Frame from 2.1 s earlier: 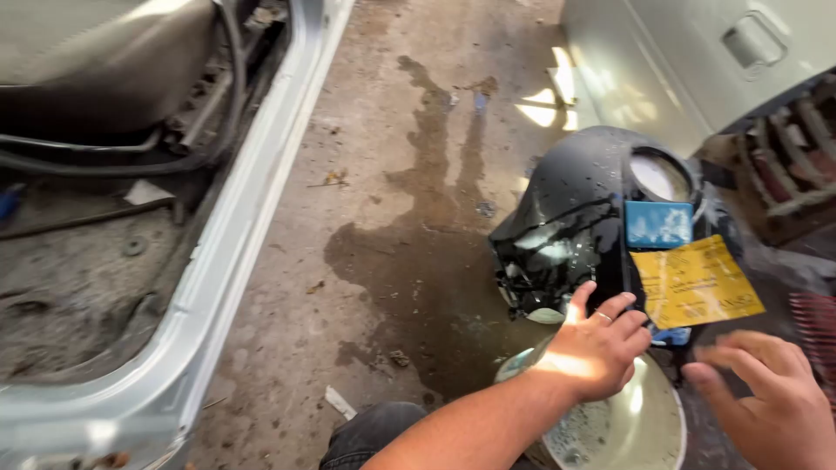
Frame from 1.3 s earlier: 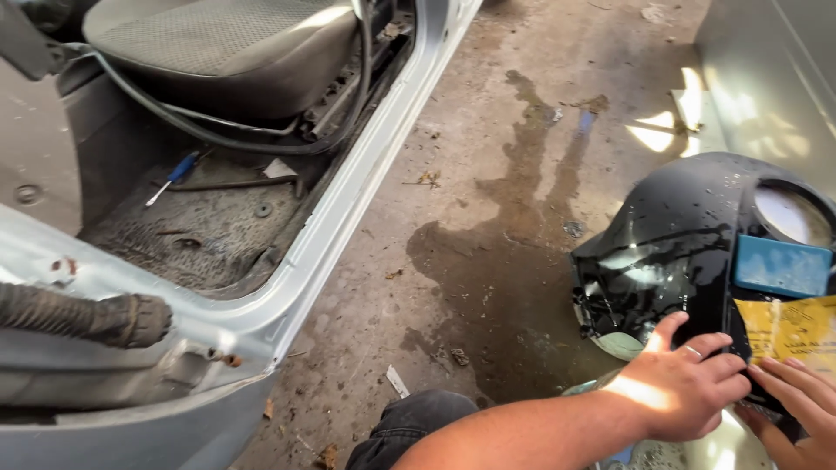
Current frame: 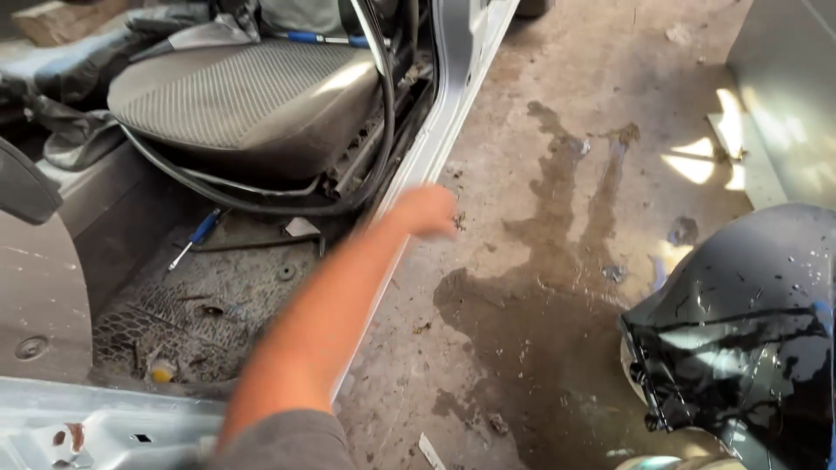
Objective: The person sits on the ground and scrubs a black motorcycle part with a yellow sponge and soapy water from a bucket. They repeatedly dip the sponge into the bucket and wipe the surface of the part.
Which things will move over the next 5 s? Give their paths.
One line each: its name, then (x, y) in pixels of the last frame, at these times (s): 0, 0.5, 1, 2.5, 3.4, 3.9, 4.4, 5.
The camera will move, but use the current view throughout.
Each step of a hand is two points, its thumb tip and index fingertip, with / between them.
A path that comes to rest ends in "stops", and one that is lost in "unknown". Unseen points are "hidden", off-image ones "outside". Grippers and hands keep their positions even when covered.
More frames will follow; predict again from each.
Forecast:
left hand: (444, 224)/(439, 215) (648, 386)/(700, 364) outside outside outside outside outside outside

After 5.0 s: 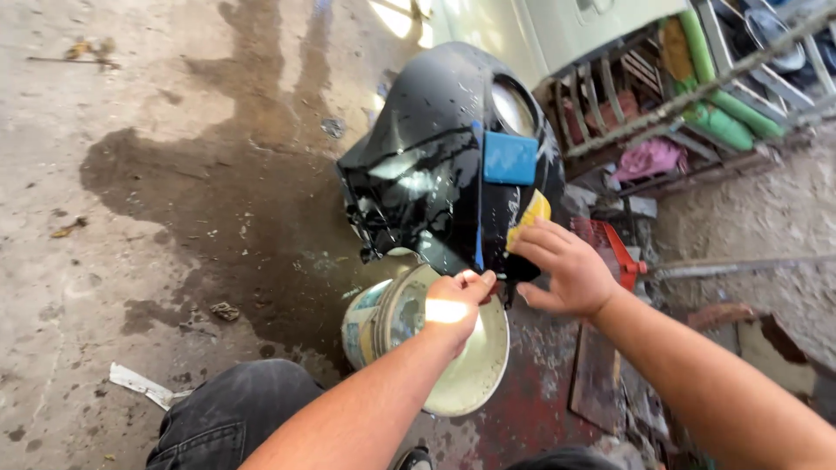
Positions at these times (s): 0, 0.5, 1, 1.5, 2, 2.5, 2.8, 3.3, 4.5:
yellow and black sandpaper sheet: (530, 221) (526, 222) (519, 227) (523, 235) (526, 231) (519, 240) stops
right hand: (509, 296)/(505, 252) (510, 297)/(502, 251) (509, 312)/(501, 256) (514, 310)/(503, 260) (518, 300)/(505, 248) (513, 304)/(503, 251) (509, 316)/(498, 256) (511, 314)/(502, 257) (509, 307)/(498, 248)

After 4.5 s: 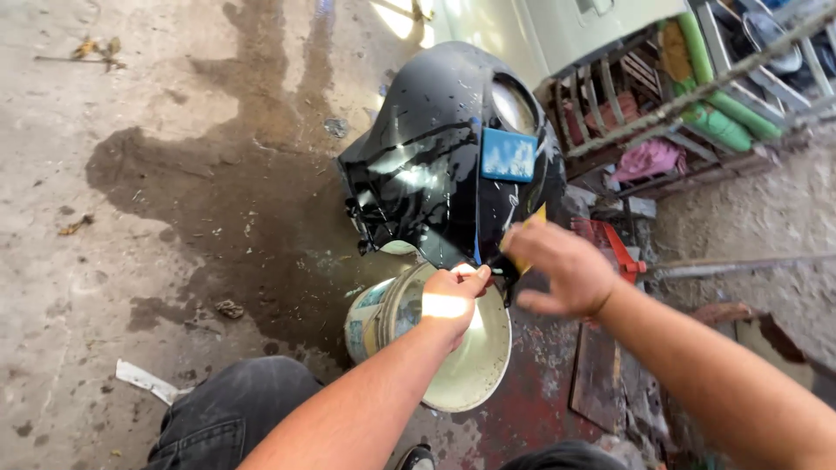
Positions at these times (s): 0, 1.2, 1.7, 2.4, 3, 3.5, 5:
yellow and black sandpaper sheet: (528, 235) (523, 257) (528, 231) (532, 224) (537, 226) (543, 224) hidden
left hand: (484, 271)/(482, 285) (483, 267)/(481, 280) (484, 267)/(477, 286) (485, 267)/(481, 285) (483, 266)/(481, 284) (482, 266)/(482, 279) (528, 270)/(530, 246)

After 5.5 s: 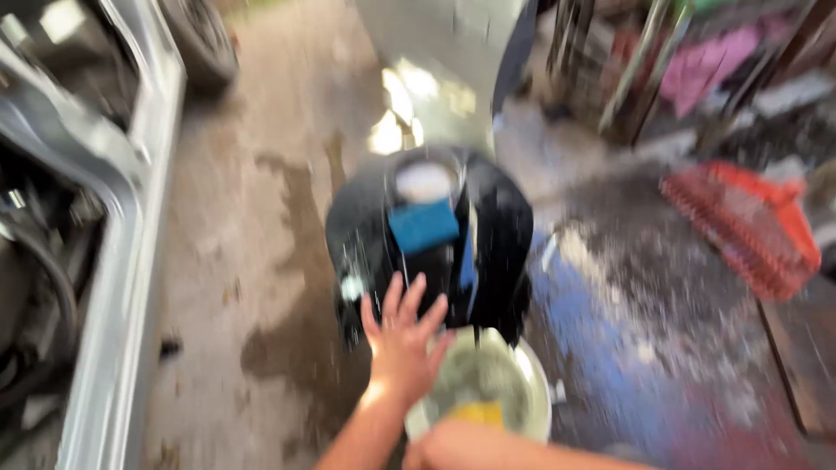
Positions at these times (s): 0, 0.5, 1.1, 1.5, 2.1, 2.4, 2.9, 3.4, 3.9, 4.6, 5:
yellow and black sandpaper sheet: (475, 415) (471, 420) (476, 420) (479, 397) (482, 368) (484, 355) (429, 314) (428, 317) (427, 310) stops
left hand: (453, 339)/(445, 303) (449, 333)/(440, 314) (447, 331)/(438, 317) (421, 361)/(414, 363) (431, 339)/(440, 339) (432, 334)/(435, 345) (421, 332)/(434, 346) (425, 325)/(431, 341) (418, 325)/(426, 344) (425, 324)/(444, 337) (426, 325)/(442, 336)
right hand: outside outside outside (464, 418)/(451, 421) (479, 413)/(481, 415) (509, 359)/(509, 351) (430, 338)/(416, 326) (415, 351)/(407, 337) (417, 375)/(411, 335) (411, 404)/(412, 331) (425, 344)/(406, 337)

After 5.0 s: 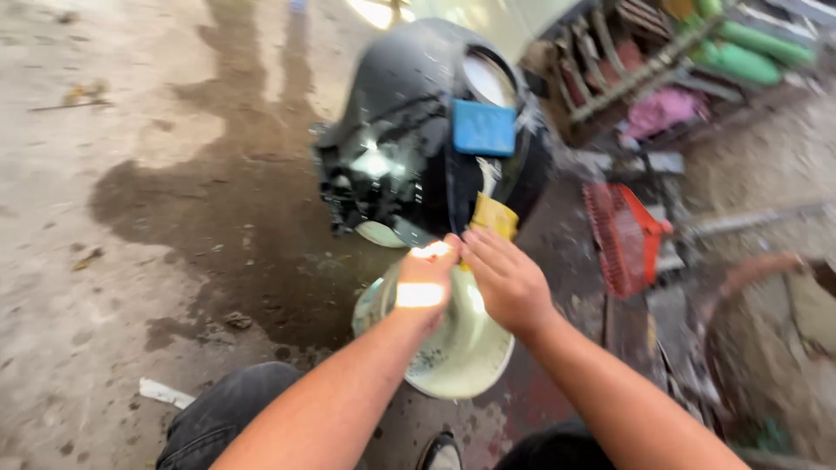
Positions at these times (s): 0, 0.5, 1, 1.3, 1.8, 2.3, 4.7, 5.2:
yellow and black sandpaper sheet: (491, 223) (505, 233) (496, 227) (499, 224) (539, 221) (541, 329) (579, 330) (547, 305)
left hand: (461, 239)/(462, 256) (462, 237)/(458, 254) (461, 237)/(465, 254) (451, 243)/(464, 259) (441, 293)/(442, 289) outside unknown
right hand: (475, 259)/(461, 247) (477, 249)/(466, 245) (474, 253)/(466, 247) (484, 252)/(474, 247) (554, 244)/(553, 234) (579, 307)/(560, 307) (625, 330)/(620, 324) (588, 303)/(589, 301)

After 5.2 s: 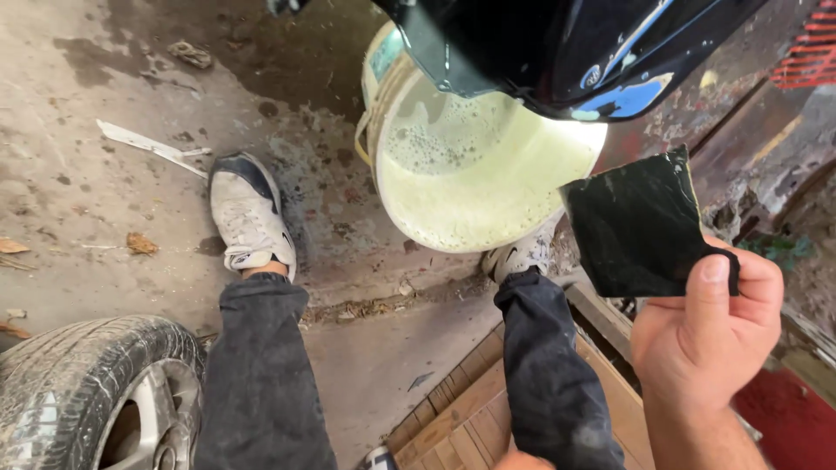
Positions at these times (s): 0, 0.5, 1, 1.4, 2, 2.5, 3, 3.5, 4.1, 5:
yellow and black sandpaper sheet: (640, 226) (666, 255) (626, 259) (455, 124) (534, 221) (577, 276) (589, 192) (640, 156) (650, 149) (667, 61)
right hand: (713, 269)/(718, 259) (739, 294)/(742, 286) (695, 297)/(697, 286) (422, 143)/(427, 132) (579, 235)/(577, 201) (562, 314)/(564, 243) (591, 224)/(548, 166) (616, 217)/(555, 163) (640, 211)/(574, 153) (578, 129)/(603, 90)

